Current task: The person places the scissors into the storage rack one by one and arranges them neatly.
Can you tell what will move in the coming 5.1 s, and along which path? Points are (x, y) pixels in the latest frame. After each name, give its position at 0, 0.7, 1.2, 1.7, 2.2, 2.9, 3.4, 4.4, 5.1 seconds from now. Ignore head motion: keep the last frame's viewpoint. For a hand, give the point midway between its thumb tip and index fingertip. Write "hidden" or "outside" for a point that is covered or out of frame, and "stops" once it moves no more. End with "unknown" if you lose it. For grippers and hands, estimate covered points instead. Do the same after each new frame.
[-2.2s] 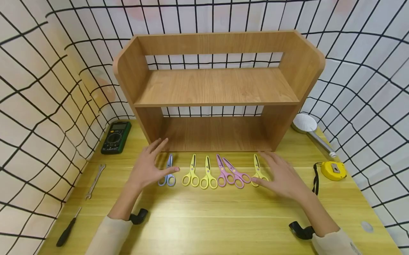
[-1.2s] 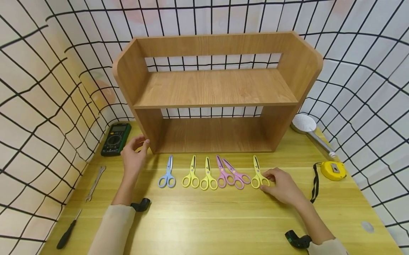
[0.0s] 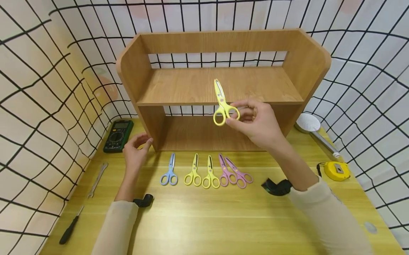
yellow scissors: (224, 106) (169, 85) (163, 87) stops
pink scissors: (239, 174) (239, 174) (239, 174) (239, 174) (239, 174) (239, 174) (242, 173) (228, 111) (191, 82)
right hand: (231, 115) (174, 88) (167, 96) (198, 102) (237, 145) (252, 176) (251, 178) (238, 119) (196, 86)

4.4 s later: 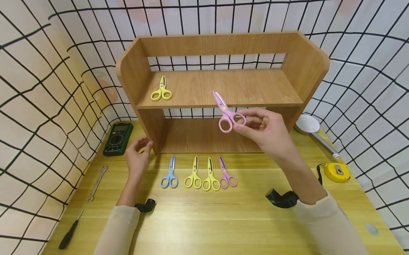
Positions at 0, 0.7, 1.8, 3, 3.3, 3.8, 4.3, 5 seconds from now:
pink scissors: (227, 113) (190, 85) (183, 88) stops
pink scissors: (226, 174) (226, 174) (226, 174) (226, 174) (226, 174) (226, 175) (229, 170) (231, 132)
right hand: (238, 122) (195, 89) (201, 98) (235, 174) (233, 179) (232, 181) (234, 177) (239, 142)

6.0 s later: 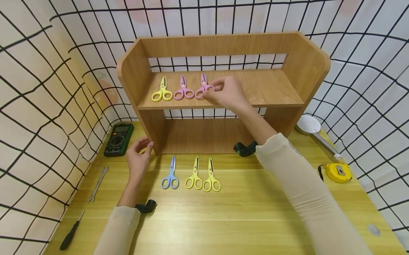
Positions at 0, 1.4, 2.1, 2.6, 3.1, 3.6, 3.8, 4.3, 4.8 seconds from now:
yellow scissors: (212, 177) (212, 177) (212, 177) (212, 177) (216, 174) (227, 154) (233, 135) (235, 86) (225, 87)
right hand: (209, 91) (228, 151) (216, 181) (216, 185) (221, 178) (233, 163) (240, 145) (240, 94) (231, 92)

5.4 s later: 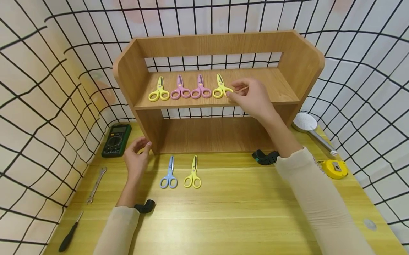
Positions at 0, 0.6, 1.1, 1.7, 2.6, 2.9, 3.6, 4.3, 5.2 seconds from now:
yellow scissors: (194, 174) (194, 174) (194, 174) (194, 174) (199, 172) (207, 160) (248, 86) (244, 85) (244, 85)
right hand: (232, 91) (225, 141) (206, 169) (197, 183) (205, 177) (215, 166) (254, 91) (250, 91) (219, 146)

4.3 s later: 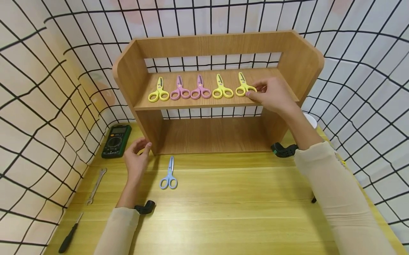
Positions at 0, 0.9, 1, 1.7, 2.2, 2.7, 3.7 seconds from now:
blue scissors: (170, 175) (170, 175) (170, 175) (170, 175) (170, 174) (189, 170) (269, 83)
right hand: (250, 91) (219, 146) (210, 155) (176, 179) (174, 183) (195, 175) (275, 88)

